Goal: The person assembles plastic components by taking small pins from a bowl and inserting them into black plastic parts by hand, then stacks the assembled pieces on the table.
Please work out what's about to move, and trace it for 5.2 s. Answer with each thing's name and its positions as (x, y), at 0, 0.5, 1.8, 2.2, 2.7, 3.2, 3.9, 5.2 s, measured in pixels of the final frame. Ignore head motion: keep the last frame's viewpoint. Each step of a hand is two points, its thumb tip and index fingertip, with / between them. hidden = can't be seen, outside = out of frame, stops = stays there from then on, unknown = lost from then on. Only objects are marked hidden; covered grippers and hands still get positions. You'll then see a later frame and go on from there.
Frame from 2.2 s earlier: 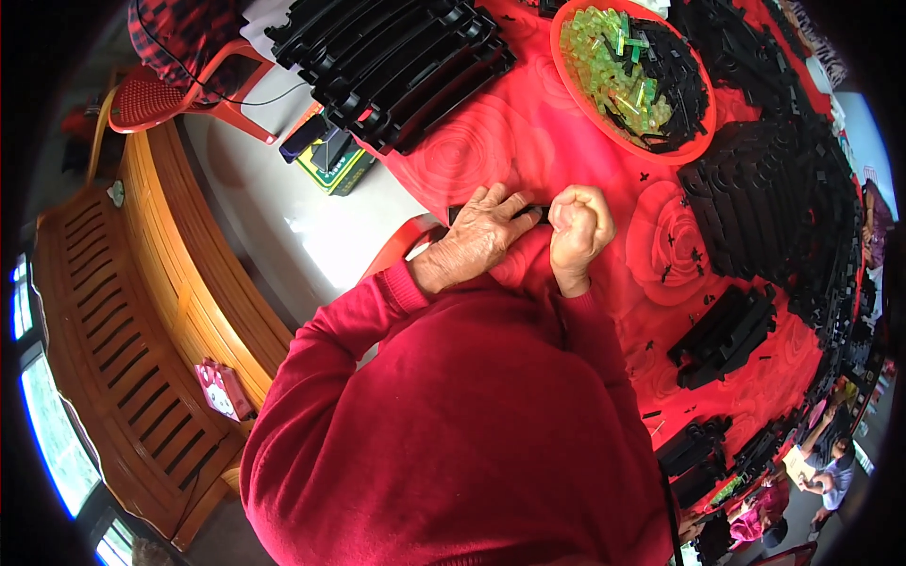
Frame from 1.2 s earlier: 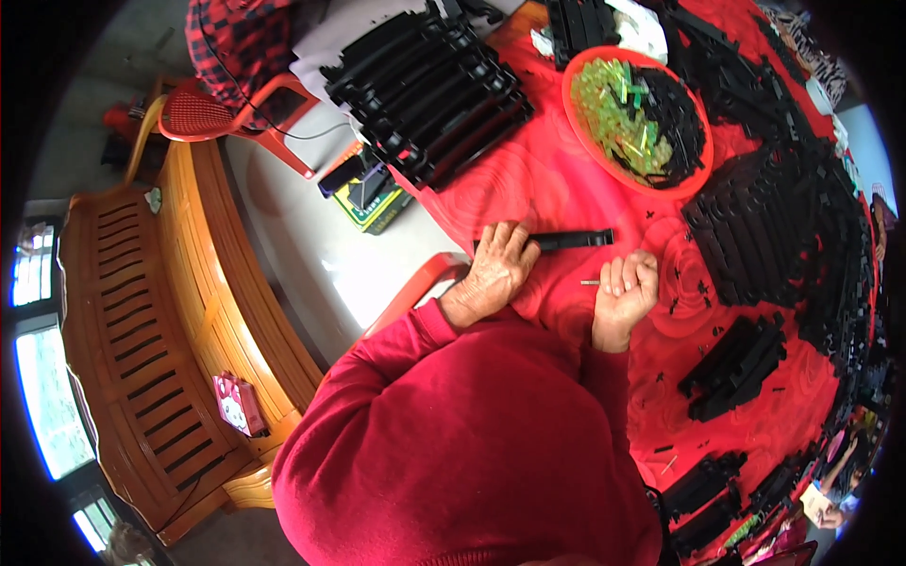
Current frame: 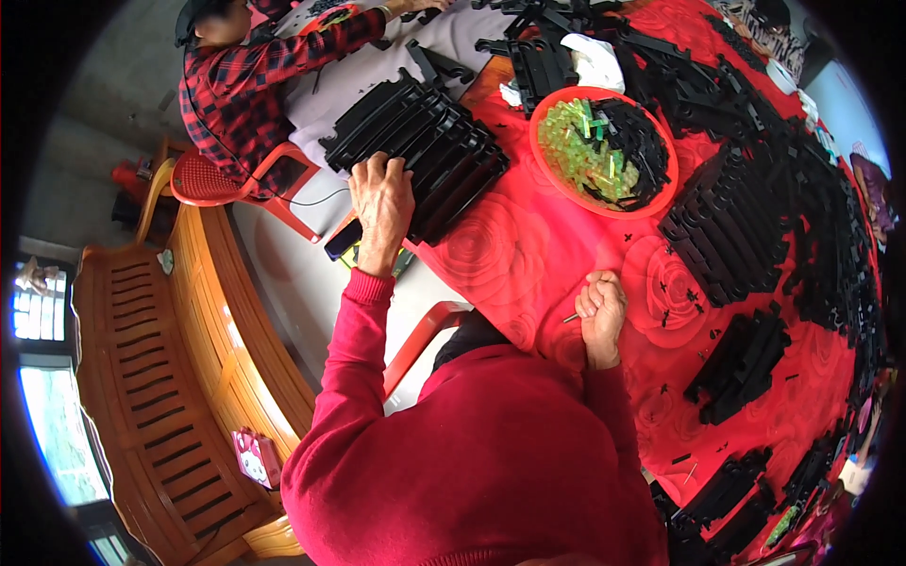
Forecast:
long black plastic bar: hidden hidden (758, 372) (743, 385) (651, 285) (554, 259) (544, 263) (541, 276)
left hand: (406, 175)/(401, 161) (413, 196)/(414, 187) (527, 285)/(525, 281) (530, 286)/(528, 282) (521, 280)/(523, 273) (521, 267)/(522, 232) (515, 272)/(511, 245) (513, 294)/(509, 268)
right hand: (599, 281)/(595, 279) (601, 281)/(597, 281) (750, 374)/(758, 386) (744, 370)/(753, 385) (646, 317)/(666, 311) (586, 295)/(592, 278) (654, 253)/(655, 247) (573, 282)/(576, 272)

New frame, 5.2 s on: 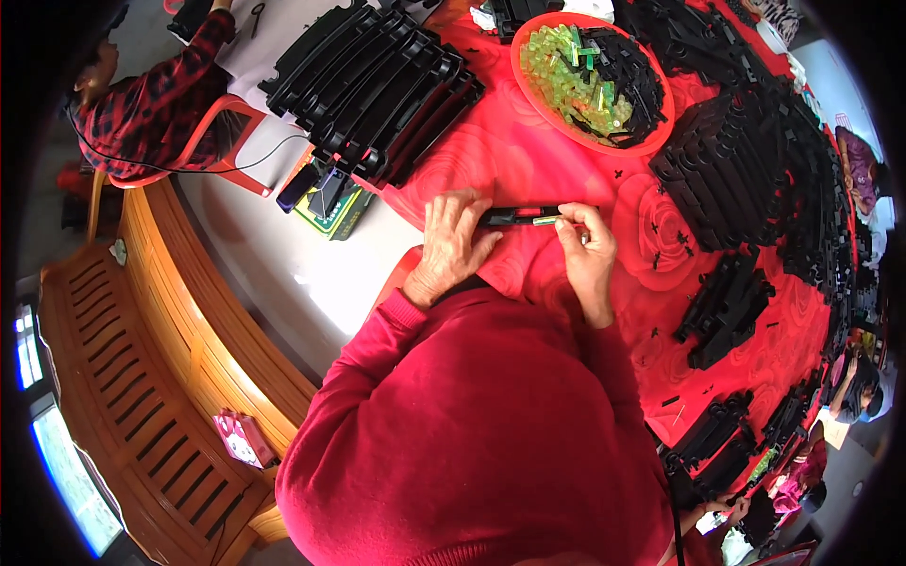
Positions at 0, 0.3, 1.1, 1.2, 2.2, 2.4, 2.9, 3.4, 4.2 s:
small translucent green insert: (546, 221) (535, 212) (528, 212) (528, 212) hidden hidden (527, 212) hidden hidden
left hand: (493, 235)/(488, 208) (502, 240)/(502, 214) (504, 242)/(506, 216) (504, 242)/(506, 216) (503, 233)/(512, 217) (503, 235)/(513, 217) (503, 244)/(504, 211) (508, 232)/(517, 212) (504, 231)/(513, 217)
right hand: (560, 221)/(564, 211) (548, 215)/(555, 215) (540, 216)/(544, 211) (541, 217)/(544, 211) (530, 231)/(535, 216) (531, 231)/(536, 216) (588, 225)/(585, 209) (574, 178)/(548, 172) (553, 170)/(530, 176)

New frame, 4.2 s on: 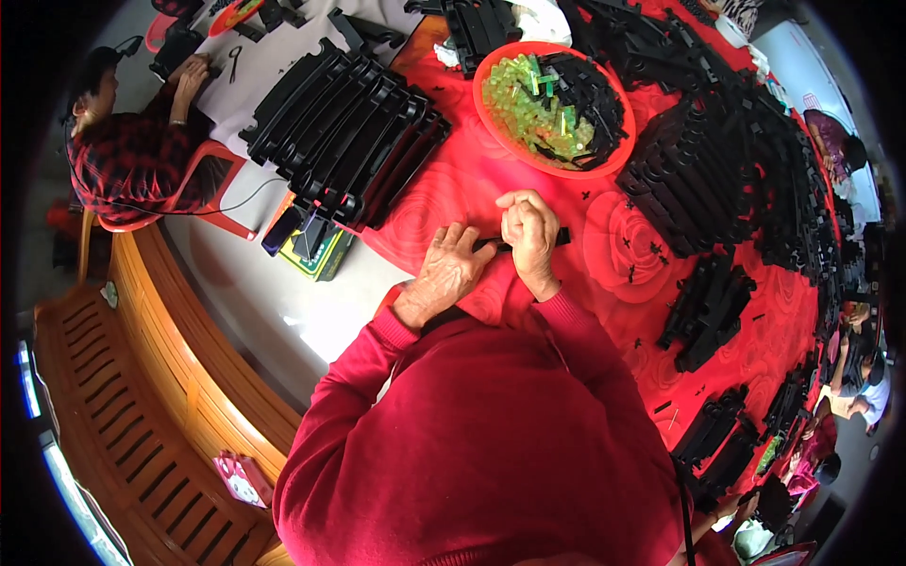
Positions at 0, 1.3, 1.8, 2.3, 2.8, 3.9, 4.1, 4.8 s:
small flat black cover strip: hidden hidden (511, 259) (528, 255) (511, 239) (507, 241) stops
left hand: (482, 261)/(489, 247) (436, 231)/(432, 226) (499, 271)/(495, 265) (467, 266)/(463, 252) (448, 255)/(440, 237) (489, 270)/(487, 244) (486, 271)/(487, 245) (473, 271)/(489, 246)
right hand: (523, 199)/(502, 207) (568, 124)/(572, 122) (517, 262)/(521, 261) (541, 255)/(546, 261) (526, 238)/(530, 241) (520, 238)/(530, 243) stops

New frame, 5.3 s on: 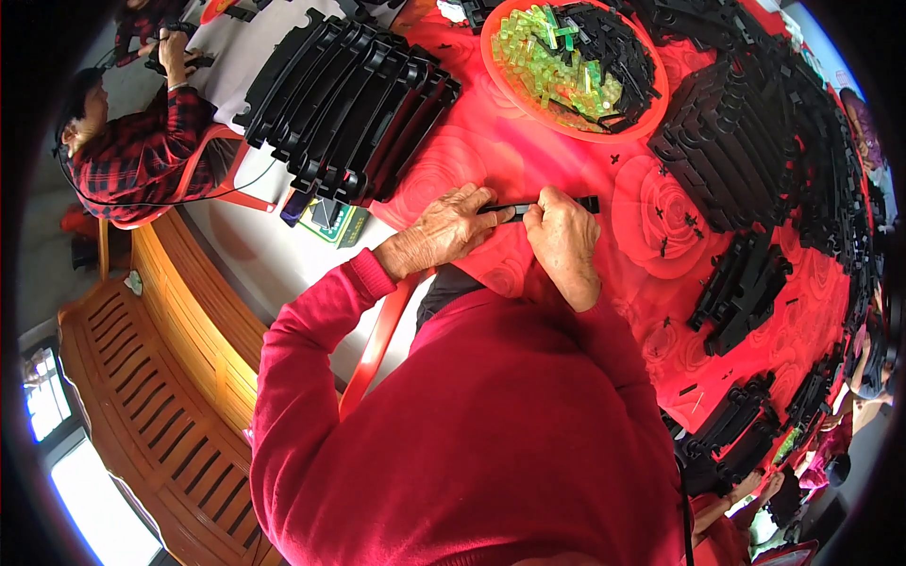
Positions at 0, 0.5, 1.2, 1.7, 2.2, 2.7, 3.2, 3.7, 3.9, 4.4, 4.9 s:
long black plastic bar: (520, 212) (519, 211) (523, 209) (530, 208) (536, 207) (539, 209) (536, 206) (534, 209) (521, 212) (536, 217) (636, 222)
left hand: (487, 234)/(512, 212) (487, 231)/(516, 209) (493, 233)/(522, 209) (495, 230)/(525, 208) (497, 227)/(535, 206) (500, 231)/(533, 210) (512, 230)/(539, 206) (507, 231)/(535, 206) (502, 229)/(534, 209) (511, 236)/(535, 216) (587, 214)/(611, 186)
right hand: (534, 208)/(546, 206) (536, 206)/(547, 207) (539, 206)/(548, 206) (630, 185)/(605, 185) (597, 174)/(583, 160) (588, 167)/(574, 158) (579, 154)/(563, 148) (579, 178)/(572, 177) (564, 205)/(563, 193) (555, 232)/(558, 227) (651, 245)/(656, 239)

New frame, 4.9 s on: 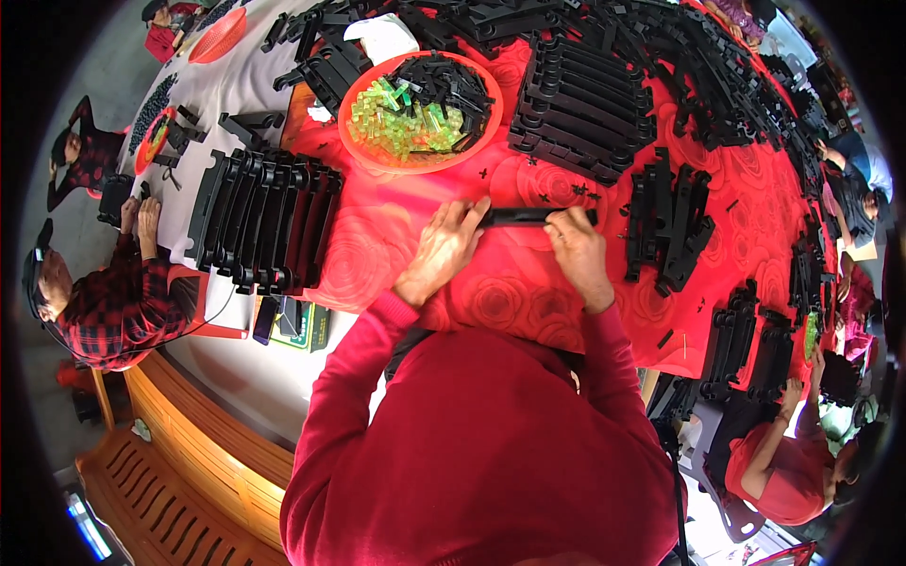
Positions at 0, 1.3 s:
long black plastic bar: (525, 216) (560, 170)
left hand: (480, 231)/(486, 198) (514, 169)/(496, 135)
right hand: (550, 229)/(552, 221) (585, 187)/(613, 176)

